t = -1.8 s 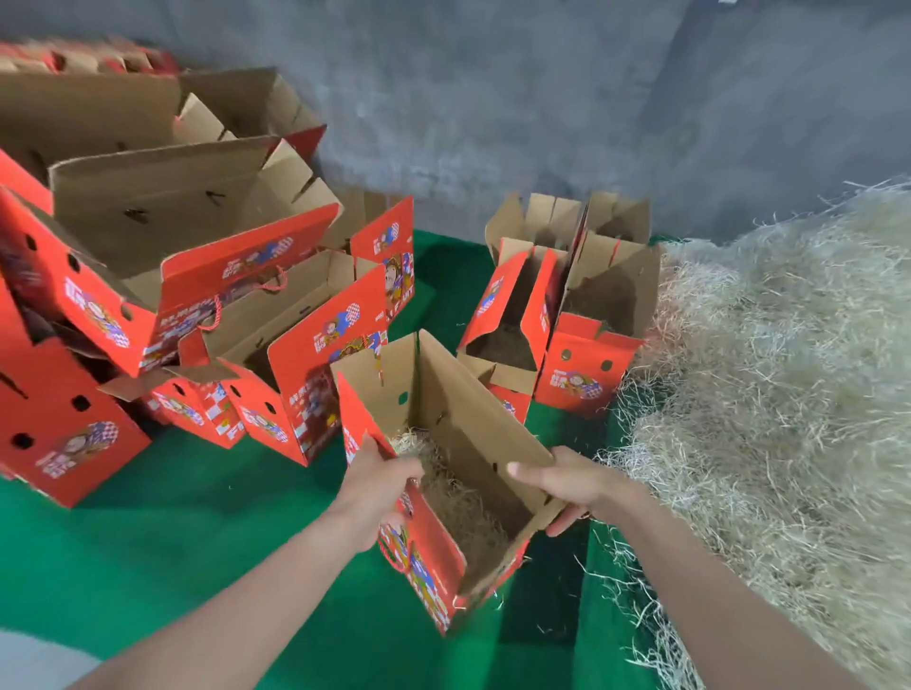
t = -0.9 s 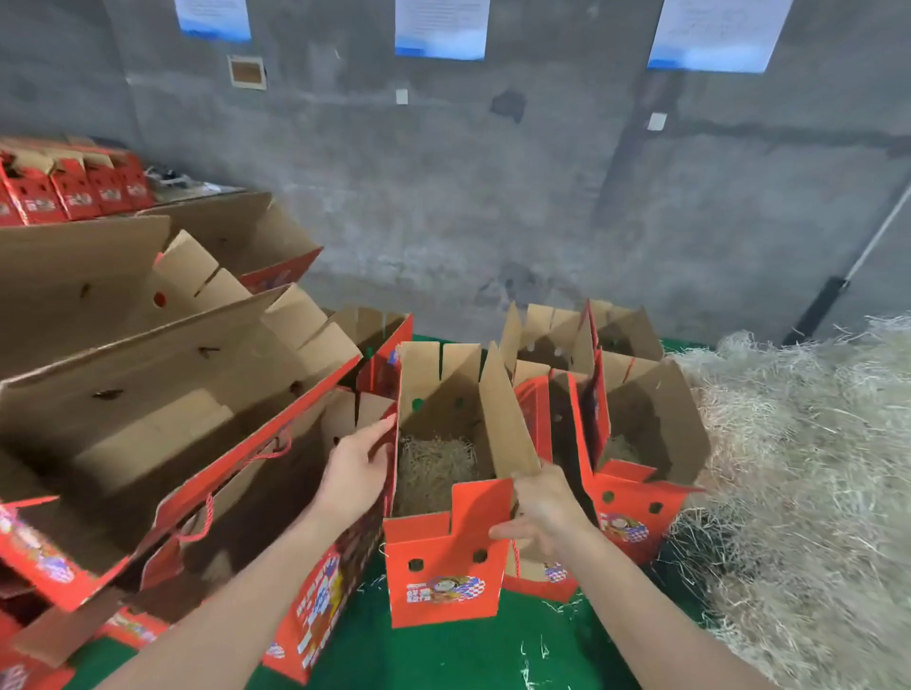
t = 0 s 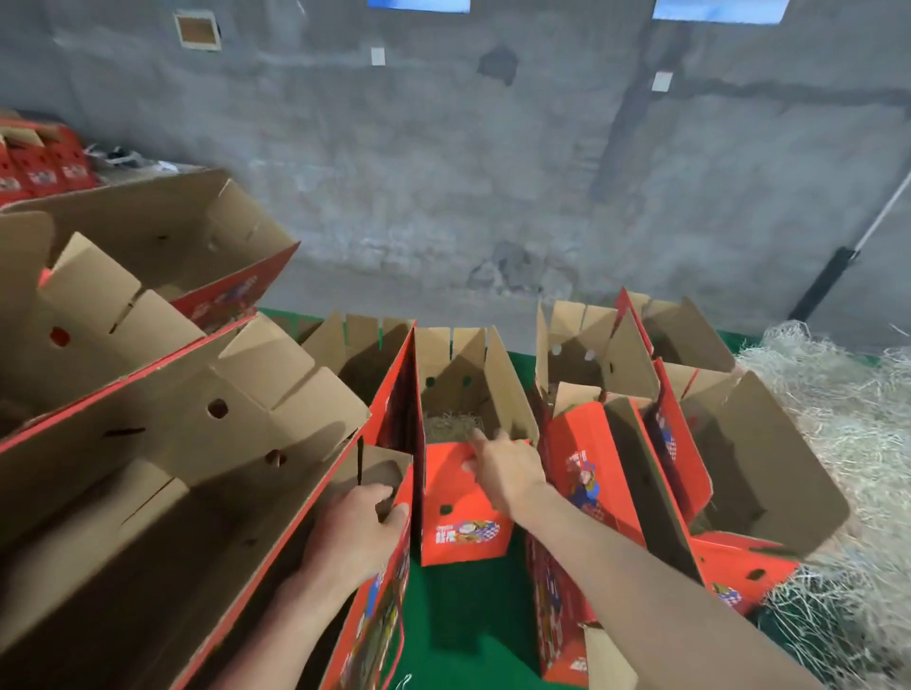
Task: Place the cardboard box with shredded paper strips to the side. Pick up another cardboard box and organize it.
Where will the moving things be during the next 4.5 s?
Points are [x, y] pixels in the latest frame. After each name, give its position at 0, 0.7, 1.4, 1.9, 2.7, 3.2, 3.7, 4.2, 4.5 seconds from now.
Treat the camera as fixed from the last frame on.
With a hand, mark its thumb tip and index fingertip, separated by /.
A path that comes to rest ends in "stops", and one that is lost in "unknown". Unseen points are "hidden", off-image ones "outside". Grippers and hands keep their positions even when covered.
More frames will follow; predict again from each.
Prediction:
red cardboard gift box: [467, 452] [510, 375] [518, 377] stops
red cardboard gift box: [363, 373] [363, 373] [403, 278] [721, 131] outside outside hidden hidden hidden
left hand: [404, 496]/[396, 486] [393, 474]/[382, 508] [467, 422]/[440, 360] outside outside outside outside outside outside
right hand: [465, 456]/[473, 431] [493, 372]/[498, 346] [465, 334]/[461, 317] outside outside outside outside outside outside

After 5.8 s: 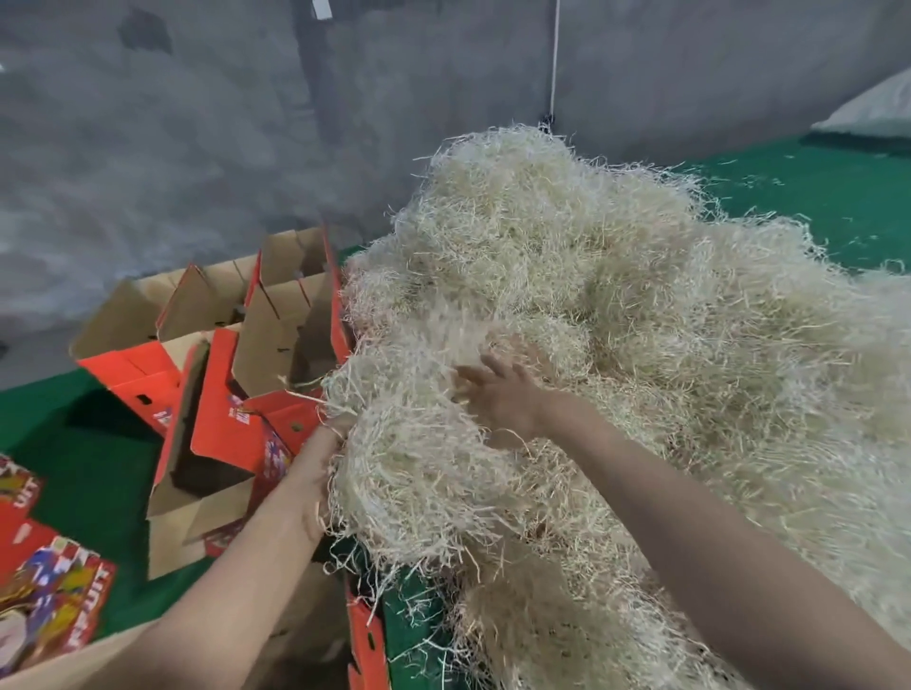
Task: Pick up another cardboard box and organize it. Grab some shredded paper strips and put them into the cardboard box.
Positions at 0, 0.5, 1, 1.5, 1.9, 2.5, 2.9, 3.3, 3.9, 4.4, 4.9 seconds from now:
bunch of shredded paper strips: [413, 448] [411, 446] [422, 465] [460, 405] [364, 349] [391, 425] [344, 334] [331, 372] outside outside outside
left hand: [362, 413]/[377, 430] [348, 398]/[367, 413] [441, 440]/[438, 408] [411, 351]/[434, 365] unknown
right hand: [471, 423]/[444, 387] [541, 400]/[509, 310] [526, 422]/[517, 373] [538, 430]/[553, 397] [631, 431]/[613, 417] [488, 391]/[461, 373] [474, 417]/[482, 439] [429, 424]/[415, 286] outside/[160, 662] outside/[166, 684] outside

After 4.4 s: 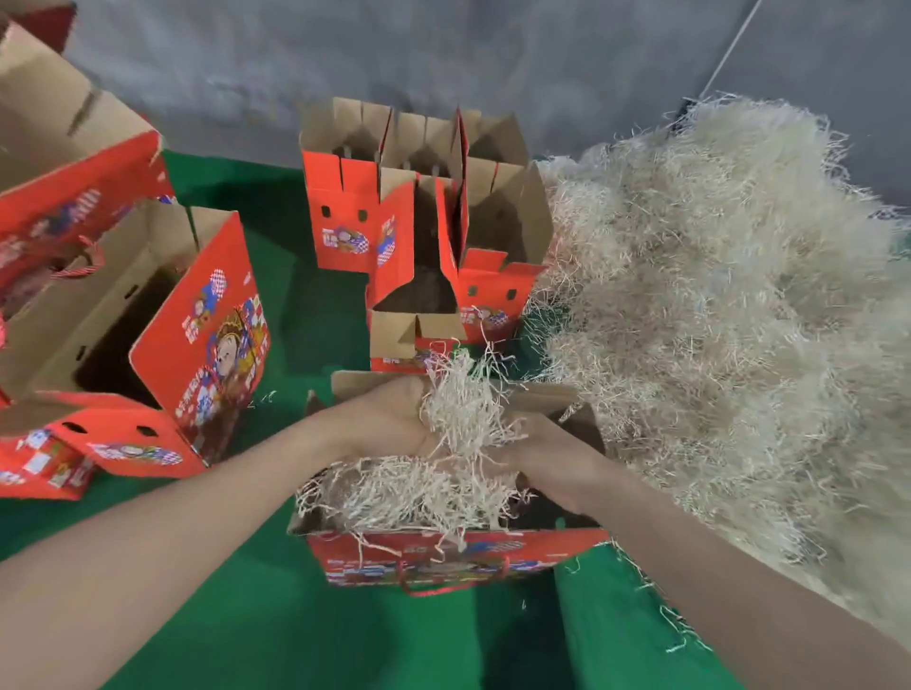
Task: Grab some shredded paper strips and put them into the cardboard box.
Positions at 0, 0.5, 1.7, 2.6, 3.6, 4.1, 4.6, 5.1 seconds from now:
bunch of shredded paper strips: [427, 462] [442, 461] [477, 458] [469, 455] [469, 455] [462, 454] [447, 449] [450, 456]
left hand: [438, 456]/[425, 422] [462, 485]/[472, 429] [410, 443]/[417, 437] [405, 446]/[421, 408] [377, 444]/[392, 405] [402, 438]/[392, 426] [397, 435]/[357, 402] [438, 447]/[415, 438]
right hand: [472, 459]/[472, 427] [494, 478]/[478, 438] [532, 446]/[531, 436] [519, 471]/[517, 454] [536, 466]/[553, 460] [542, 459]/[537, 440] [529, 459]/[527, 444] [518, 471]/[525, 460]

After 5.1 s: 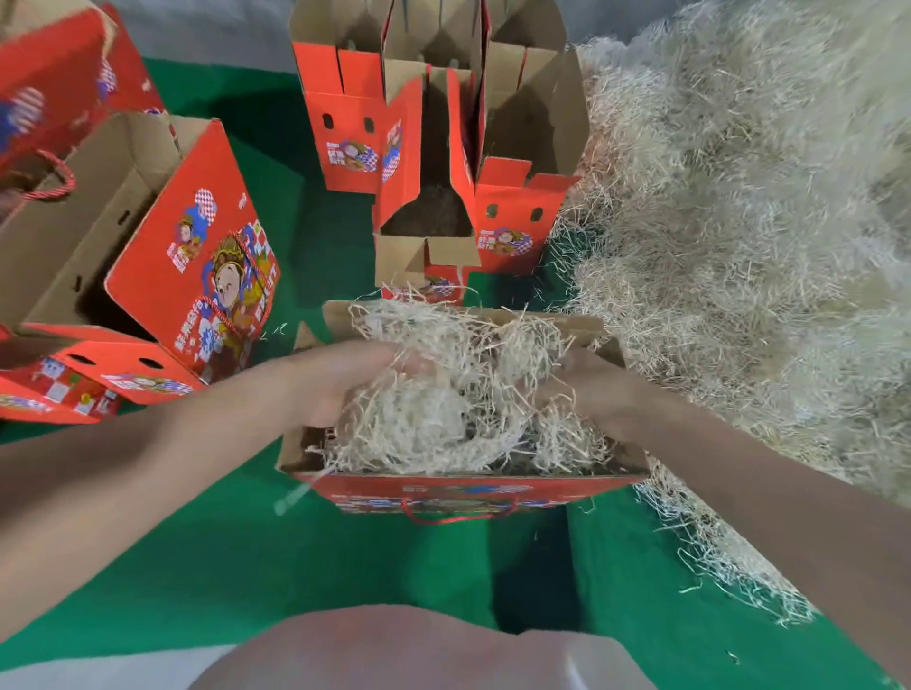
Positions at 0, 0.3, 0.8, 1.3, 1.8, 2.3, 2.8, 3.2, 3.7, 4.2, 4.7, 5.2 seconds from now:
bunch of shredded paper strips: [455, 391] [459, 417] [447, 441] [450, 448] [445, 460] [444, 468] [444, 460] [450, 450] [453, 450] [452, 452] [451, 452] [446, 459]
left hand: [440, 383]/[420, 371] [369, 448]/[399, 434] [384, 419]/[378, 424] [395, 446]/[388, 454] [398, 466]/[394, 455] [391, 482]/[386, 473] [381, 473]/[415, 467] [413, 428]/[406, 438] [467, 413]/[509, 377] [460, 411]/[507, 397] [374, 440]/[373, 440] [419, 441]/[412, 440]
right hand: [531, 408]/[538, 397] [520, 423]/[502, 426] [499, 420]/[503, 415] [485, 435]/[478, 438] [481, 451]/[452, 449] [433, 411]/[412, 405] [474, 422]/[440, 424] [493, 444]/[500, 452] [526, 401]/[519, 402] [551, 412]/[563, 420] [516, 438]/[534, 442] [483, 433]/[474, 426]

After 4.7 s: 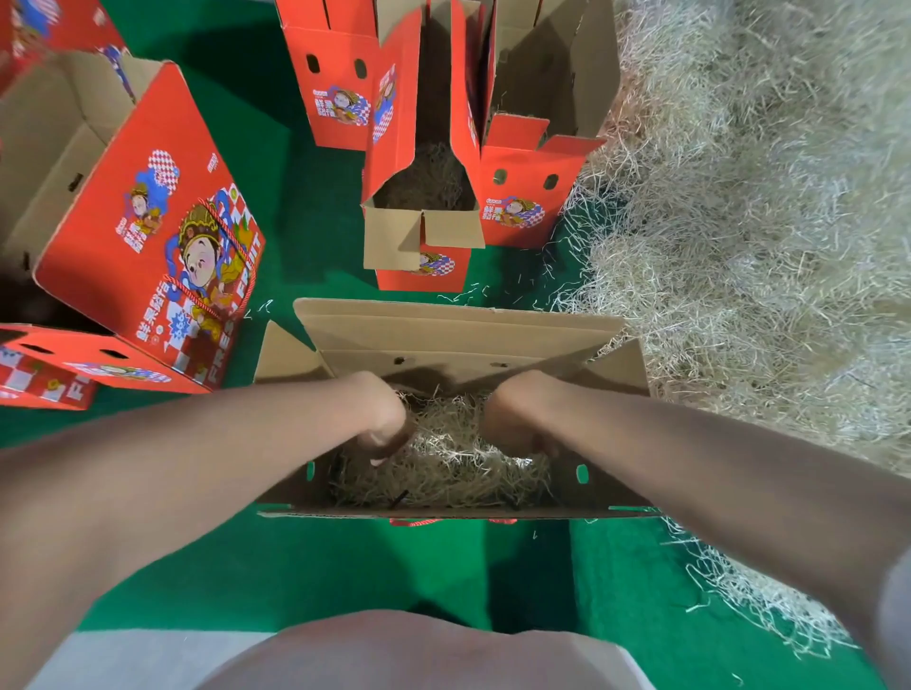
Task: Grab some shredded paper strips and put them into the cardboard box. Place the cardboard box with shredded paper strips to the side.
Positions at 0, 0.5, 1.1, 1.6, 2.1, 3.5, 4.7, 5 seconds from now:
red cardboard gift box: [455, 417] [455, 417] [455, 417] [455, 417] [455, 417] [271, 253] [311, 121] [301, 127]
left hand: [361, 439]/[361, 436] [411, 438]/[404, 434] [396, 422]/[395, 432] [356, 477]/[367, 463] [444, 456]/[418, 465] [183, 209]/[174, 164] [99, 162]/[113, 214] [61, 107]/[42, 58]
right hand: [516, 441]/[535, 447] [480, 432]/[471, 422] [490, 456]/[463, 448] [490, 427]/[460, 430] [545, 336]/[539, 299] [362, 261]/[367, 223] [244, 98]/[256, 95] [77, 22]/outside

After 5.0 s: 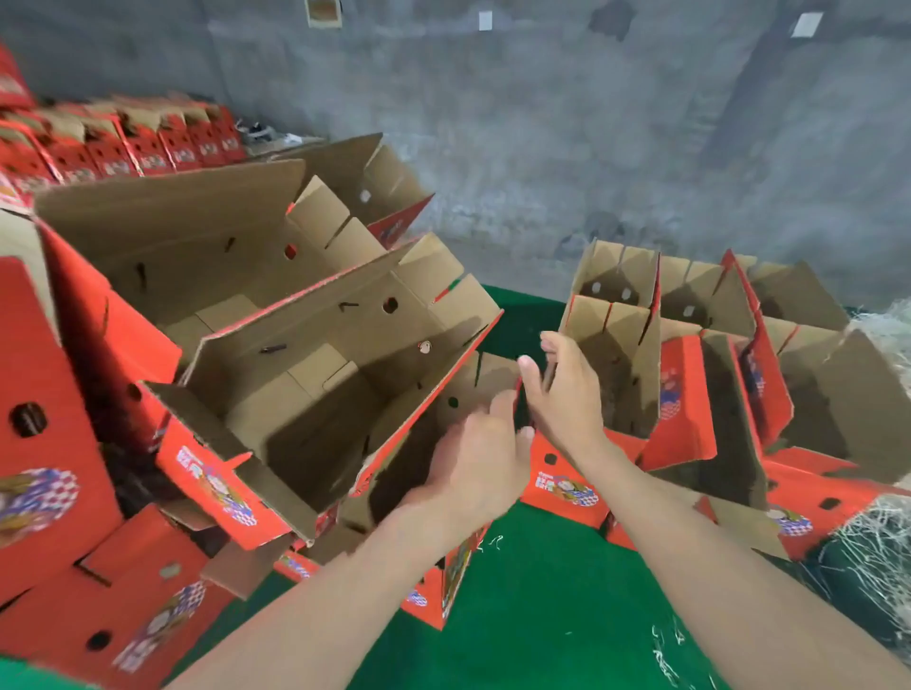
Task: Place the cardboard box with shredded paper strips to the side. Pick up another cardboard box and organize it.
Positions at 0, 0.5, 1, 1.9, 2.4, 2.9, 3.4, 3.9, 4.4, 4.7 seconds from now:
red cardboard gift box: [320, 391] [332, 384] [424, 313] outside outside outside outside stops
left hand: [527, 422]/[512, 385] [302, 310]/[305, 288] [353, 124]/[361, 148] outside outside outside outside outside outside outside
right hand: [525, 360]/[544, 339] [385, 394]/[403, 414] [583, 333]/[559, 307] outside outside outside outside outside outside outside

